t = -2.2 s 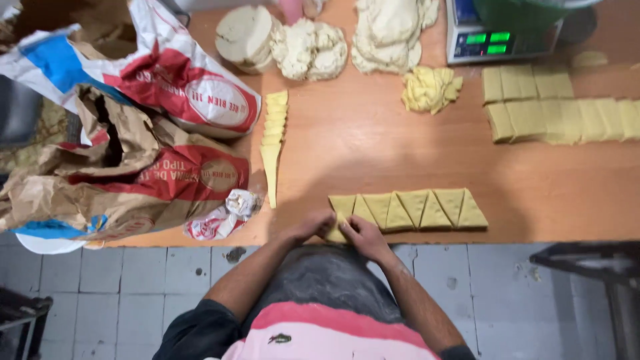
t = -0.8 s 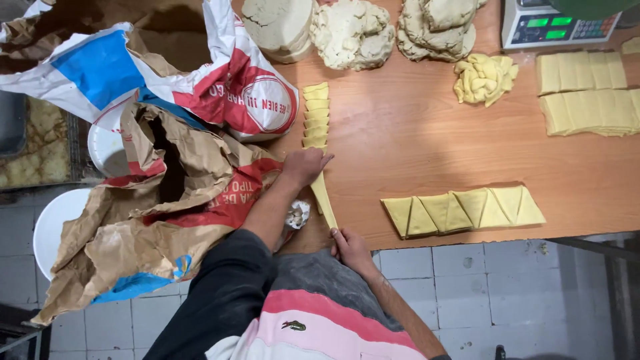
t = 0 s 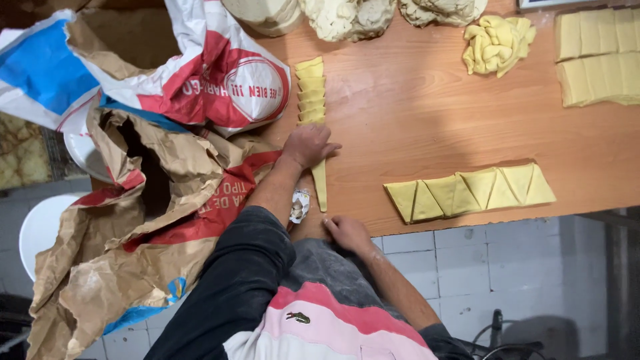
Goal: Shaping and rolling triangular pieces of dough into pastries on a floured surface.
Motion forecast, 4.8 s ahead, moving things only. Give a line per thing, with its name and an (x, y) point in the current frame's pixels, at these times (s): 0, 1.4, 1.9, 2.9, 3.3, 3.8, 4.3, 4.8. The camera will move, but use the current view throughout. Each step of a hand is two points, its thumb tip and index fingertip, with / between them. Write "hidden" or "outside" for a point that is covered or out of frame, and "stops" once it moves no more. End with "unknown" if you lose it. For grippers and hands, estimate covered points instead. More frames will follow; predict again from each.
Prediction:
yellow dough triangle: (402, 197) (402, 197) (402, 197) (404, 195) (404, 223) (383, 220) (324, 188) (316, 184)
left hand: (340, 144)/(324, 138) (315, 114)/(314, 106) (314, 94)/(316, 87) (391, 218)/(402, 196) (416, 237)/(416, 230) (394, 201)/(392, 207) (336, 159)/(320, 156) (335, 162)/(321, 156)
right hand: (326, 221)/(332, 230) (359, 210)/(360, 223) (360, 210)/(361, 223) (415, 214)/(414, 207) (428, 236)/(422, 235) (403, 216)/(401, 226) (351, 228)/(348, 240) (321, 230)/(321, 242)

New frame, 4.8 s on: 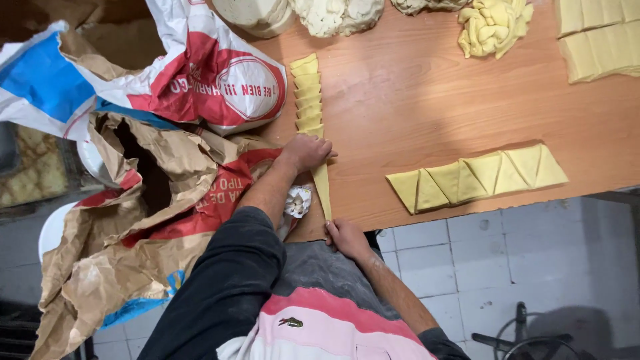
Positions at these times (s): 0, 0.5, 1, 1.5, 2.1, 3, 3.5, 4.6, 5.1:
yellow dough triangle: (404, 187) (404, 187) (413, 200) (440, 216) (448, 230) (434, 233) (362, 205) (331, 198) (331, 198)
yellow dough triangle: hidden hidden hidden hidden hidden hidden (423, 201) (396, 182) (428, 221)
left hand: (335, 155)/(321, 151) (329, 157)/(324, 146) (378, 197)/(383, 183) (429, 222)/(429, 213) (443, 207)/(437, 206) (425, 193)/(417, 199) (352, 163)/(338, 174) (348, 167)/(347, 159) (428, 212)/(430, 211)
right hand: (327, 222)/(329, 234) (408, 181)/(404, 172) (419, 196)/(418, 193) (444, 218)/(439, 214) (452, 209)/(430, 215) (437, 230)/(438, 235) (392, 238)/(390, 249) (405, 182)/(399, 179) (436, 218)/(433, 215)

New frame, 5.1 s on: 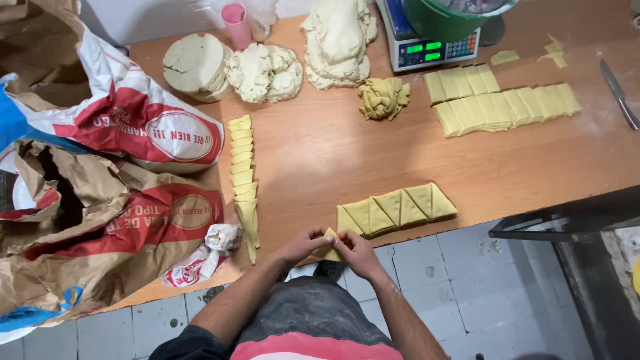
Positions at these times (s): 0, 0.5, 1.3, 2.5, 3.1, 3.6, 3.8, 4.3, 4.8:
yellow dough triangle: (329, 246) (332, 266) (248, 226) (249, 233) (246, 237) stops
yellow dough triangle: (347, 221) (347, 221) (347, 221) (347, 221) (347, 221) (347, 221) (341, 231) (335, 209) (350, 245)
left hand: (330, 239)/(335, 240) (330, 234)/(329, 242) (246, 179)/(238, 186) (253, 209)/(247, 196) (300, 272)/(296, 263) (351, 271)/(348, 264) (355, 278)/(350, 271) (334, 238)/(336, 237) (360, 240)/(356, 242)
right hand: (334, 242)/(336, 242) (334, 243)/(331, 251) (271, 276)/(273, 288) (308, 269)/(312, 265) (357, 247)/(356, 237) (353, 241)/(350, 238) (356, 241)/(356, 234) (348, 219)/(349, 213) (362, 232)/(352, 246)

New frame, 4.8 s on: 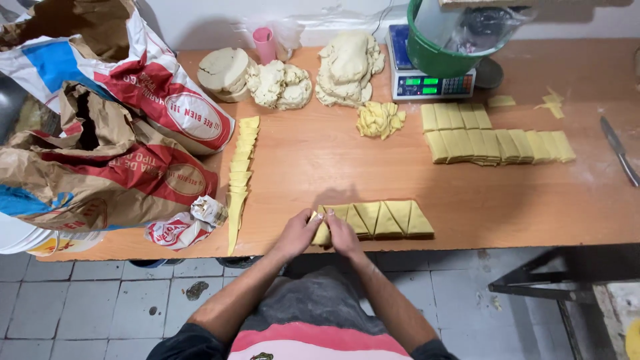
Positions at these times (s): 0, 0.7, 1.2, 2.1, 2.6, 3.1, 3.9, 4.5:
yellow dough triangle: (320, 230) (269, 185) (269, 144) (269, 119) (272, 107) (263, 121) stops
yellow dough triangle: (321, 216) (321, 216) (321, 216) (321, 216) (321, 216) (321, 216) (319, 211) (309, 228)
left hand: (321, 214)/(319, 219) (264, 138)/(258, 153) (280, 98)/(271, 99) (283, 113)/(274, 101) (282, 103)/(262, 86) (276, 188)/(275, 171) (313, 191)/(318, 196) (314, 190)/(312, 205)
right hand: (328, 212)/(318, 226) (268, 187)/(269, 197) (262, 150)/(259, 161) (286, 188)/(288, 197) (302, 208)/(304, 216) (314, 207)/(314, 202) (322, 188)/(331, 185) (314, 189)/(312, 206)

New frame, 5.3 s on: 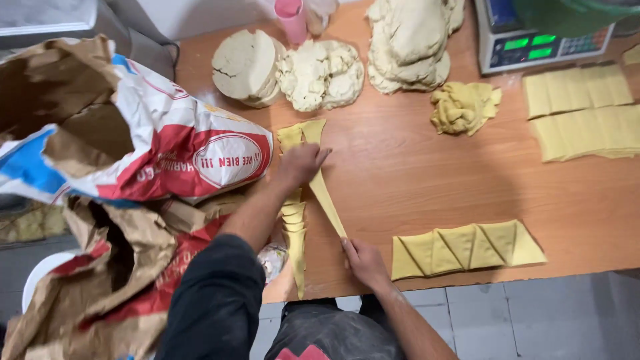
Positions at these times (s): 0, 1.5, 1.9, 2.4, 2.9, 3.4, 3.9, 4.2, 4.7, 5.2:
yellow dough triangle: (323, 195) (308, 136) (308, 136) (308, 136) (308, 136) (308, 136) hidden hidden hidden hidden
yellow dough triangle: (404, 263) (404, 263) (412, 284) (427, 319) (385, 300) (322, 191) (315, 170) (320, 166) stops
yellow dough triangle: hidden hidden hidden hidden (409, 269) (409, 269) (409, 269) (404, 274) (395, 282) (409, 297)
left hand: (330, 150)/(316, 159) (364, 309)/(365, 302) (379, 313)/(377, 307) (408, 287)/(413, 285) (374, 250)/(366, 264) (333, 140)/(318, 146) (335, 135)/(323, 134) (332, 128)/(320, 120) (369, 277)/(367, 269) (416, 276)/(412, 283)
right hand: (343, 240)/(345, 254) (404, 270)/(403, 265) (413, 268)/(417, 263) (430, 298)/(432, 291) (389, 303)/(391, 306) (339, 240)/(338, 250) (330, 222)/(333, 227) (391, 251)/(382, 237) (400, 282)/(397, 275) (418, 285)/(410, 286)

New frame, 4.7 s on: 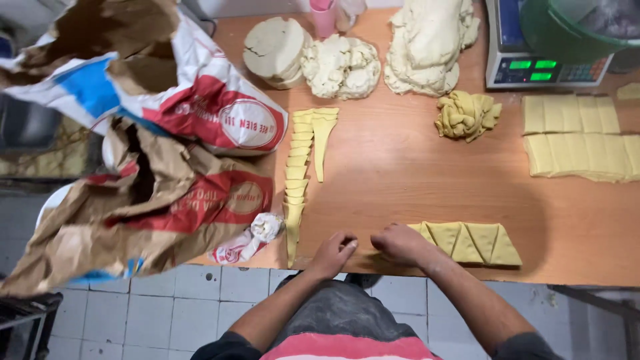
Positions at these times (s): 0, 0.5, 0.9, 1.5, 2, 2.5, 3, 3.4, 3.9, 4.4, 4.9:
yellow dough triangle: (378, 257) (388, 269) (373, 266) (320, 161) (321, 151) (329, 167) (329, 167) (329, 167) (329, 167) hidden hidden
yellow dough triangle: (408, 238) (408, 238) (408, 238) (408, 238) (408, 238) (408, 238) (415, 239) (397, 266) (385, 257) (344, 191) (325, 178)
left hand: (355, 243)/(354, 239) (396, 246)/(392, 256) (387, 234)/(377, 242) (335, 123)/(323, 125) (344, 119)/(332, 119) (351, 141)/(344, 133) (419, 273)/(420, 254) (414, 265)/(415, 265) (399, 242)/(407, 261) (358, 159)/(341, 161) (348, 142)/(336, 136)
right hand: (382, 254)/(381, 248) (397, 257)/(391, 260) (383, 255)/(378, 262) (323, 202)/(320, 215) (316, 191)/(313, 204) (409, 231)/(414, 218) (428, 276)/(431, 265) (424, 274)/(420, 268) (404, 252)/(396, 262) (349, 216)/(343, 224) (316, 204)/(311, 217)

